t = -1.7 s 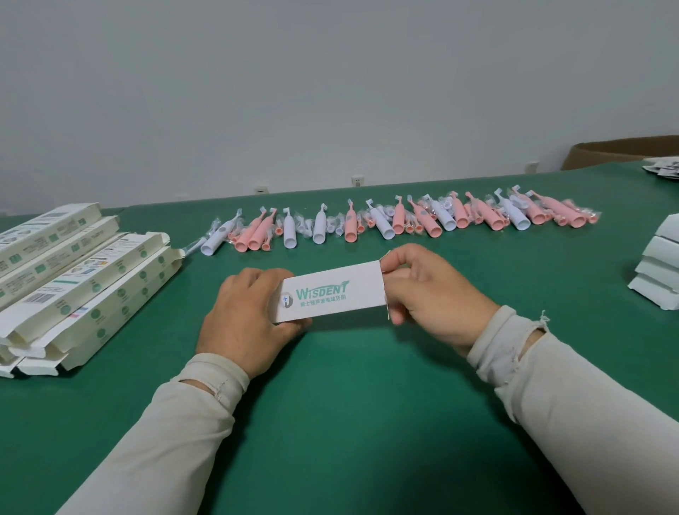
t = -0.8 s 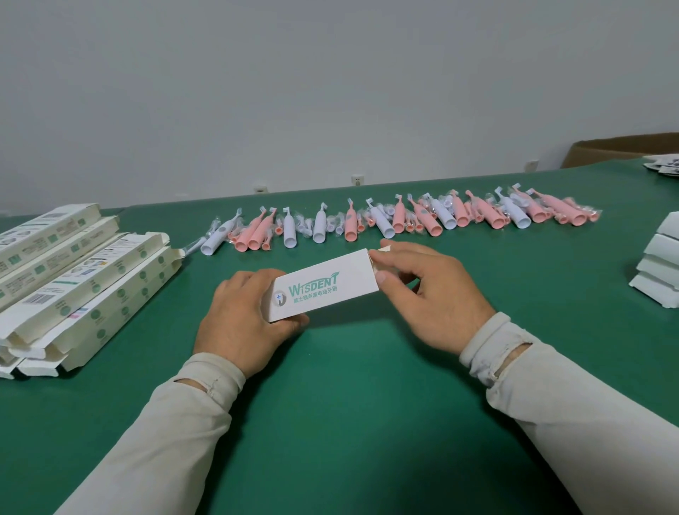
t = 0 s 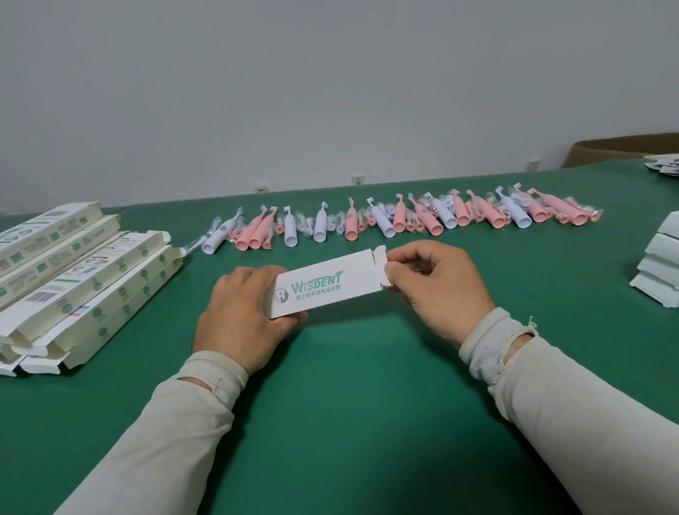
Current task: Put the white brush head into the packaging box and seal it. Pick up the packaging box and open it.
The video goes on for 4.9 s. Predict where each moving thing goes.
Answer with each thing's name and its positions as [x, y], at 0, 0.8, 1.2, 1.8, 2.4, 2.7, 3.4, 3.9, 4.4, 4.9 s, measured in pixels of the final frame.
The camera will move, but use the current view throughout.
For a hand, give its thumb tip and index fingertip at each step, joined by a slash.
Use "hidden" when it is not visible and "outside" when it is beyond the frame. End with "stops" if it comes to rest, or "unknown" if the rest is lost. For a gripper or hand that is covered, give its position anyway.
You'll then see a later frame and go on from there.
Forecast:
white Wisdent packaging box: [327, 282] [417, 242] outside outside outside stops
white Wisdent packaging box: [81, 282] [81, 282] [81, 282] [81, 282] [81, 282] [81, 282] [85, 274] [97, 272] [309, 212] [318, 254]
left hand: [302, 309]/[285, 270] [379, 310]/[360, 257] [409, 334]/[412, 320] [391, 325]/[392, 320] [388, 323]/[391, 320] [334, 299]/[334, 297] [61, 331]/[58, 303] [97, 307]/[84, 291] [273, 247]/[261, 234] [316, 235]/[343, 250]
right hand: [386, 266]/[382, 264] [367, 284]/[365, 296] [665, 190]/[665, 193] outside outside [364, 281]/[361, 281] [297, 313]/[295, 323] [299, 312]/[298, 324] [329, 256]/[323, 265] [354, 271]/[343, 282]

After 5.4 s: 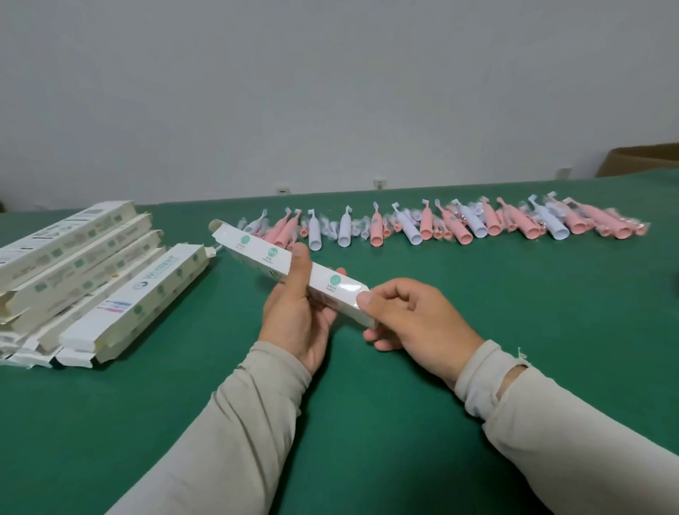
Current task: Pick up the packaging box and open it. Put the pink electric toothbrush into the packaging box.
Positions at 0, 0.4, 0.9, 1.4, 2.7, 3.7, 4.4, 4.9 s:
white Wisdent packaging box: [292, 271] [301, 255] [298, 265] [310, 258] [300, 267] [376, 265] [430, 223] [423, 213]
left hand: [306, 246]/[321, 252] [323, 246]/[360, 263] [302, 241]/[349, 258] [331, 250]/[365, 266] [317, 243]/[346, 252] [343, 313]/[321, 283] [415, 253]/[378, 235] [409, 252]/[383, 230]
right hand: [356, 295]/[363, 304] [350, 315]/[358, 317] [338, 313]/[352, 313] [357, 301]/[370, 313] [358, 301]/[351, 290] [439, 239]/[420, 247] [590, 200]/[607, 183] [595, 202]/[597, 211]

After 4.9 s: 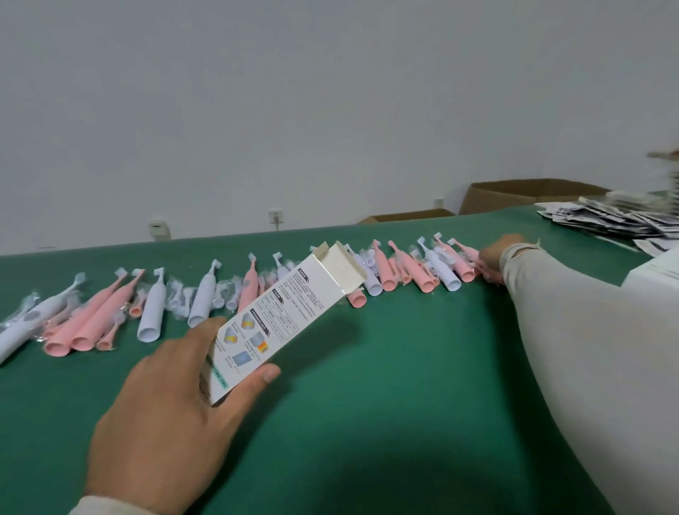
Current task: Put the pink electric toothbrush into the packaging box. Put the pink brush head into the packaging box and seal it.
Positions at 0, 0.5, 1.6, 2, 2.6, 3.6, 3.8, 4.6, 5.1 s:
white Wisdent packaging box: [278, 319] [279, 316] [73, 374] [147, 402] [170, 420] [179, 419] [179, 418] [167, 402] [149, 394]
pink electric toothbrush: [480, 260] [502, 253] [236, 468] [367, 371] [305, 435] [248, 455] [251, 454] hidden hidden
wrapped pink brush head: hidden hidden outside outside outside outside outside [250, 481] [297, 396]
left hand: [269, 371]/[238, 321] [267, 363]/[232, 324] [42, 466]/outside [75, 484]/[53, 405] [113, 500]/[91, 410] [114, 497]/[91, 410] [116, 495]/[93, 408] [100, 486]/[72, 407] [82, 477]/[48, 404]
right hand: [479, 249]/[481, 257] [484, 250]/[495, 250] [235, 456]/[268, 456] [349, 363]/[344, 351] [293, 430]/[302, 398] [304, 407]/[276, 420] [293, 423]/[266, 417] [280, 466]/[288, 476] [325, 374]/[332, 381]

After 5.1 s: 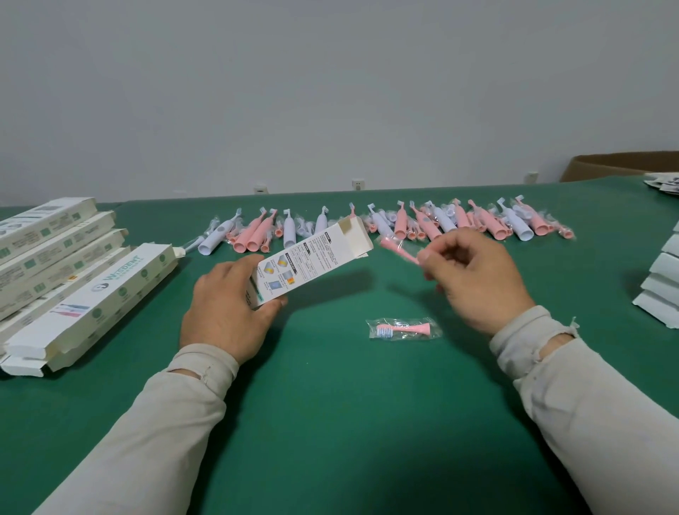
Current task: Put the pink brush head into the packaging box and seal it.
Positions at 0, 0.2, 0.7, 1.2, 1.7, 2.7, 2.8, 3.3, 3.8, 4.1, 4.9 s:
white Wisdent packaging box: [310, 261] [316, 266] [342, 285] [329, 275] [326, 273] [338, 288] [337, 286] [339, 287] [337, 286] [335, 283] [337, 279]
wrapped pink brush head: [404, 253] [395, 249] [400, 272] hidden hidden hidden hidden hidden hidden hidden hidden
wrapped pink brush head: [404, 330] [404, 330] [404, 330] [404, 330] [410, 292] hidden hidden hidden hidden hidden hidden
left hand: [280, 295]/[264, 257] [285, 299]/[272, 256] [306, 309]/[299, 262] [296, 306]/[282, 263] [295, 304]/[279, 261] [311, 314]/[301, 267] [311, 313]/[301, 267] [314, 316]/[304, 268] [309, 315]/[298, 267] [310, 314]/[299, 267] [312, 311]/[298, 261]
right hand: [417, 254]/[423, 255] [415, 256]/[410, 252] [398, 260]/[404, 263] [422, 285]/[417, 283] [397, 291]/[391, 232] [397, 278]/[381, 268] [398, 282]/[381, 269] [387, 285]/[366, 275] [397, 282]/[384, 254] [396, 274]/[380, 247] [393, 266]/[396, 267]

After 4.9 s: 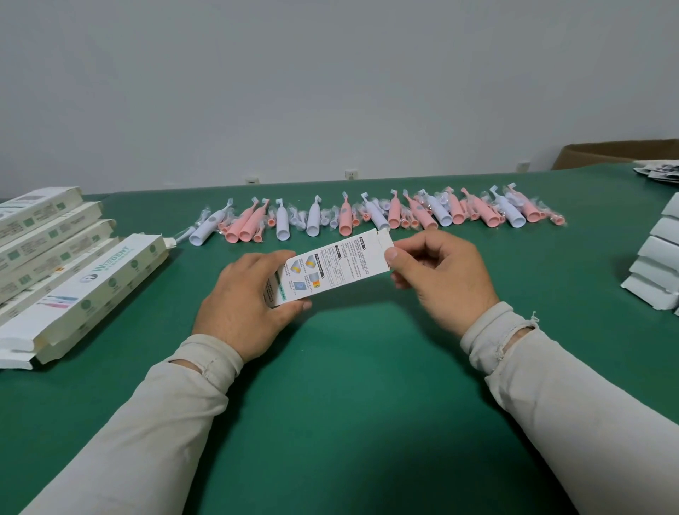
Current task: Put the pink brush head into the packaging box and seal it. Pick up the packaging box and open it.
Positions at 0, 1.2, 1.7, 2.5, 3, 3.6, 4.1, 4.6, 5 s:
white Wisdent packaging box: [331, 267] outside outside hidden hidden hidden hidden hidden hidden
white Wisdent packaging box: [83, 289] [83, 289] [83, 289] [83, 289] [143, 237] [362, 255] [283, 235] [271, 252] [276, 254]
left hand: [307, 298]/[291, 249] [657, 221]/[605, 194] outside [185, 290]/[160, 265] [110, 267]/[86, 264] [300, 238]/[311, 247] [338, 228]/[338, 235] [290, 224]/[303, 238] [302, 227]/[317, 251]
right hand: [387, 253]/[390, 253] [489, 269]/[489, 279] unknown

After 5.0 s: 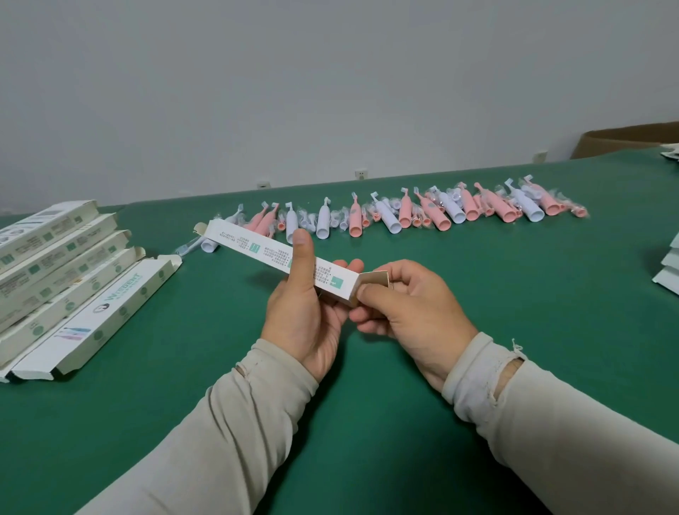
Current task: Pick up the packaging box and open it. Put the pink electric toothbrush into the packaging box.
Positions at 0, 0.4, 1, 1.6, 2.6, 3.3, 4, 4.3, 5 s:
white Wisdent packaging box: [284, 260] [309, 248] [270, 268] [279, 270] [299, 266] [372, 252] [377, 230] [376, 232] [372, 241]
left hand: [308, 233]/[325, 256] [311, 233]/[349, 243] [282, 231]/[314, 243] [279, 232]/[323, 238] [299, 232]/[348, 268] [341, 299]/[324, 255] [364, 261]/[323, 236] [360, 258]/[326, 235] [357, 267]/[323, 239]
right hand: [350, 291]/[361, 284] [347, 287]/[338, 306] [334, 306]/[335, 299] [346, 300]/[338, 282] [353, 300]/[370, 288] [458, 204]/[433, 197] [491, 217]/[483, 216] [554, 195]/[573, 173] [551, 189]/[571, 208]

